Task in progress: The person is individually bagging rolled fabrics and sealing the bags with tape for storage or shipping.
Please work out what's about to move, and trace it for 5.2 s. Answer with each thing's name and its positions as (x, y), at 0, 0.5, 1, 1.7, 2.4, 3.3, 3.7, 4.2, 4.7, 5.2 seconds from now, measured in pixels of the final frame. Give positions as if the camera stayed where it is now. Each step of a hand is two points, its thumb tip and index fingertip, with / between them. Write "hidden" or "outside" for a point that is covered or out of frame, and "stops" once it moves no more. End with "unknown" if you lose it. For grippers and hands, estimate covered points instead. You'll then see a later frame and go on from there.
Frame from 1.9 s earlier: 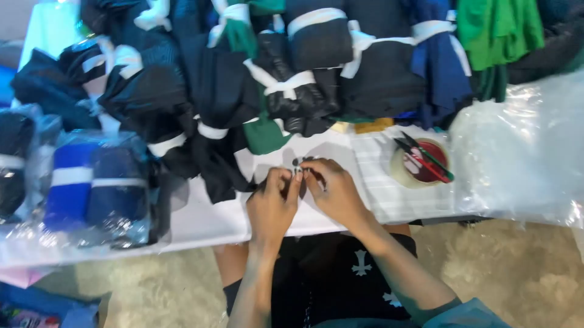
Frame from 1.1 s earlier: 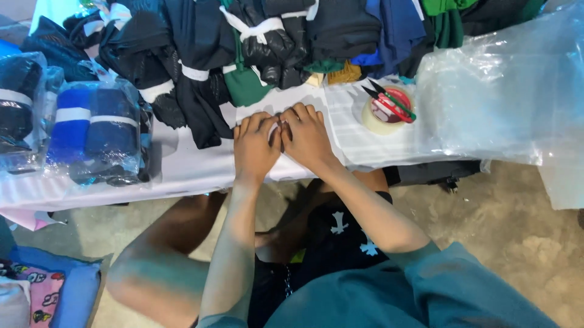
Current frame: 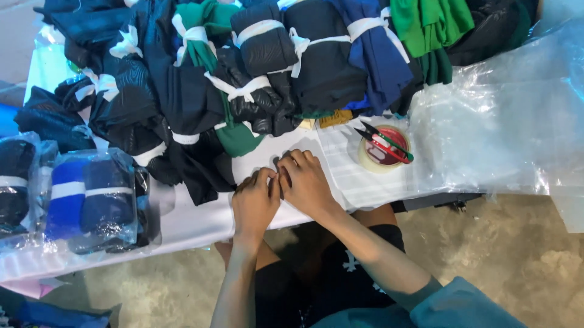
clear plastic bag: (474, 135) (474, 135) (510, 144) (442, 106) (288, 151) (286, 182) (297, 178) (298, 178) (294, 177) (292, 179)
left hand: (275, 178)/(272, 178) (360, 150)/(362, 141) (434, 152)/(447, 117) (383, 106)/(337, 65) (233, 169)/(245, 158) (241, 168)/(237, 148) (298, 166)/(290, 151) (303, 168)/(297, 149) (295, 166)/(294, 170) (279, 163)/(275, 172)
right hand: (283, 173)/(279, 168) (360, 138)/(359, 122) (444, 150)/(470, 137) (387, 127)/(391, 93) (250, 206)/(241, 169) (300, 175)/(307, 151) (306, 175)/(309, 148) (307, 173)/(309, 150) (320, 167)/(316, 150) (321, 164)/(332, 137)

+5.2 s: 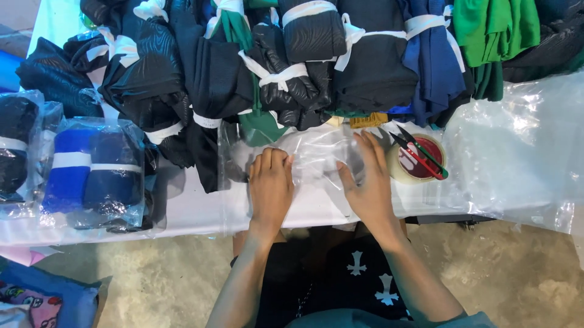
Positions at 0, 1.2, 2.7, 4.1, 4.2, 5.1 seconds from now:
clear plastic bag: (306, 175) (302, 167) (282, 177) (261, 203) stops
shiny black fabric bundle with white knot: (283, 78) (283, 78) (283, 78) (283, 78) (276, 78) (273, 92)
left hand: (294, 156)/(287, 165) (313, 166)/(316, 170) (314, 161)/(298, 166) (314, 141)/(296, 120) (295, 128)/(280, 113) (284, 128)/(257, 94)
right hand: (338, 163)/(354, 136) (339, 184)/(333, 140) (327, 145)/(331, 137) (318, 120)/(317, 95) (313, 119)/(320, 92) (307, 115)/(314, 110)

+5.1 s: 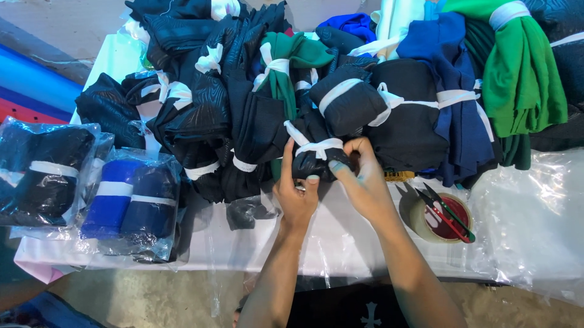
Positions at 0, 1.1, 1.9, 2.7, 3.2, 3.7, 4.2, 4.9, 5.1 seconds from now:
shiny black fabric bundle with white knot: (319, 150) (336, 197) (344, 206) (352, 215) (356, 215) (355, 227) (353, 229) (351, 224) (352, 223)
black patterned fabric roll with white band: (347, 98) (347, 98) (320, 162) (334, 176) (335, 176) (325, 169) stops
left hand: (316, 174)/(292, 138) (308, 166)/(314, 174) (308, 169)/(296, 149) (320, 162)/(314, 159) (332, 198)/(315, 164) (324, 186)/(301, 165) (328, 189)/(298, 167) (337, 183)/(301, 161) (333, 185)/(301, 164)
right hand: (338, 161)/(344, 157) (348, 194)/(336, 157) (354, 194)/(347, 159) (342, 176)/(357, 175) (348, 177)/(360, 175) (338, 196)/(341, 192) (335, 203)/(341, 191) (339, 194)/(343, 192) (338, 195)/(343, 187)

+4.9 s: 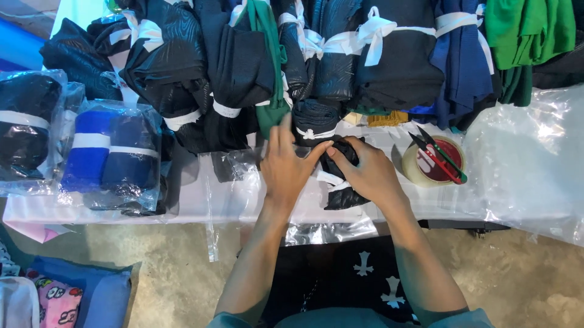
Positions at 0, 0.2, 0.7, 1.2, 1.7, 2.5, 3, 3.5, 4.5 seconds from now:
clear plastic bag: (306, 205) (306, 205) (306, 205) (306, 205) (306, 205) (306, 205) (306, 205) (306, 205) (335, 190)
shiny black fabric bundle with white knot: (345, 176) (346, 174) (340, 178) (300, 174) (297, 175) (306, 182) (308, 182) (337, 166) (356, 175)
black patterned fabric roll with white band: (316, 123) (317, 125) (320, 132) (265, 129) (262, 129) (262, 137) stops
left hand: (331, 139)/(292, 116) (328, 142)/(293, 120) (325, 147)/(299, 131) (271, 136)/(243, 130) (252, 137)/(241, 132) (273, 142)/(236, 137) (256, 152)/(268, 136) (312, 140)/(324, 129) (332, 181)/(337, 145)
right hand: (333, 149)/(338, 148) (333, 150)/(338, 143) (330, 153)/(330, 142) (282, 151)/(291, 137) (273, 153)/(289, 143) (281, 163)/(299, 156) (286, 163)/(300, 153) (328, 138)/(335, 138) (360, 146)/(361, 123)

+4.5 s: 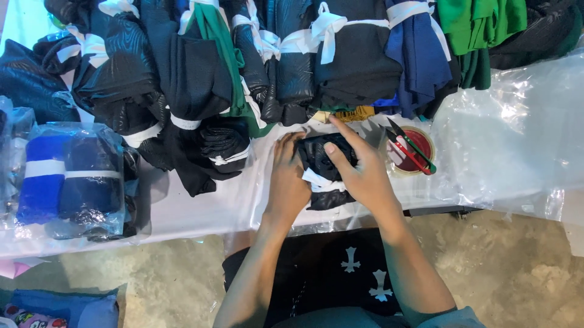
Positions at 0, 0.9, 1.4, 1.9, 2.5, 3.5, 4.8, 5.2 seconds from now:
clear plastic bag: (315, 187) (288, 179) (286, 179) (284, 182) (280, 182) (286, 181) (289, 185) (284, 189)
shiny black fabric bundle with white knot: (327, 171) (345, 166) (344, 180) (345, 147) (346, 141) (349, 134) (339, 137) (334, 140)
left hand: (308, 179)/(310, 142) (288, 145)/(298, 129) (305, 155)/(308, 148) (293, 146)/(298, 148) (288, 146)/(291, 148) (296, 158)/(303, 160) (330, 163)/(303, 134) (341, 161)/(314, 127)
right hand: (326, 142)/(327, 118) (347, 136)/(357, 128) (343, 145)/(339, 136) (355, 120)/(380, 96) (353, 142)/(404, 99) (347, 154)/(363, 122) (339, 152)/(353, 108) (346, 155)/(346, 121)

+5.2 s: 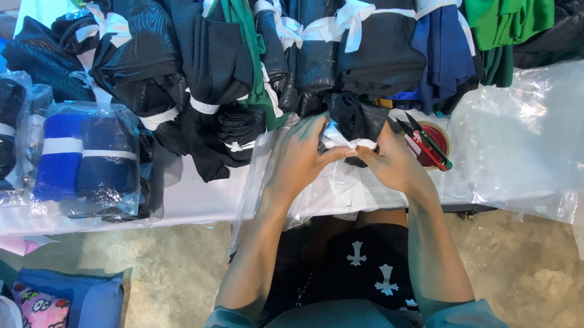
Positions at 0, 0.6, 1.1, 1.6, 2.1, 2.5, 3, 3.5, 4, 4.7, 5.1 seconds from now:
clear plastic bag: (301, 178) (305, 176) (305, 175) (306, 175) (312, 175) (314, 178) (313, 177) (318, 179) (323, 179) (323, 182) (324, 185)
shiny black fabric bundle with white knot: (352, 132) (339, 143) (333, 148) (323, 158) (314, 164) (309, 169) (295, 166) (276, 167) (287, 165) stops
left hand: (360, 153)/(334, 117) (361, 147)/(336, 99) (325, 133)/(323, 109) (308, 138)/(320, 117) (353, 166)/(354, 137) (339, 165)/(325, 129) (315, 149)/(314, 128) (357, 166)/(348, 141) (329, 159)/(324, 135) (319, 155)/(313, 134) (346, 175)/(324, 145)
right hand: (363, 148)/(364, 113) (347, 149)/(361, 164) (331, 158)/(349, 155) (341, 170)/(336, 140) (337, 172)/(331, 154) (332, 165)/(323, 143) (331, 165)/(323, 158) (340, 182)/(329, 178) (328, 172)/(320, 171) (324, 169)/(315, 164) (345, 188)/(320, 167)

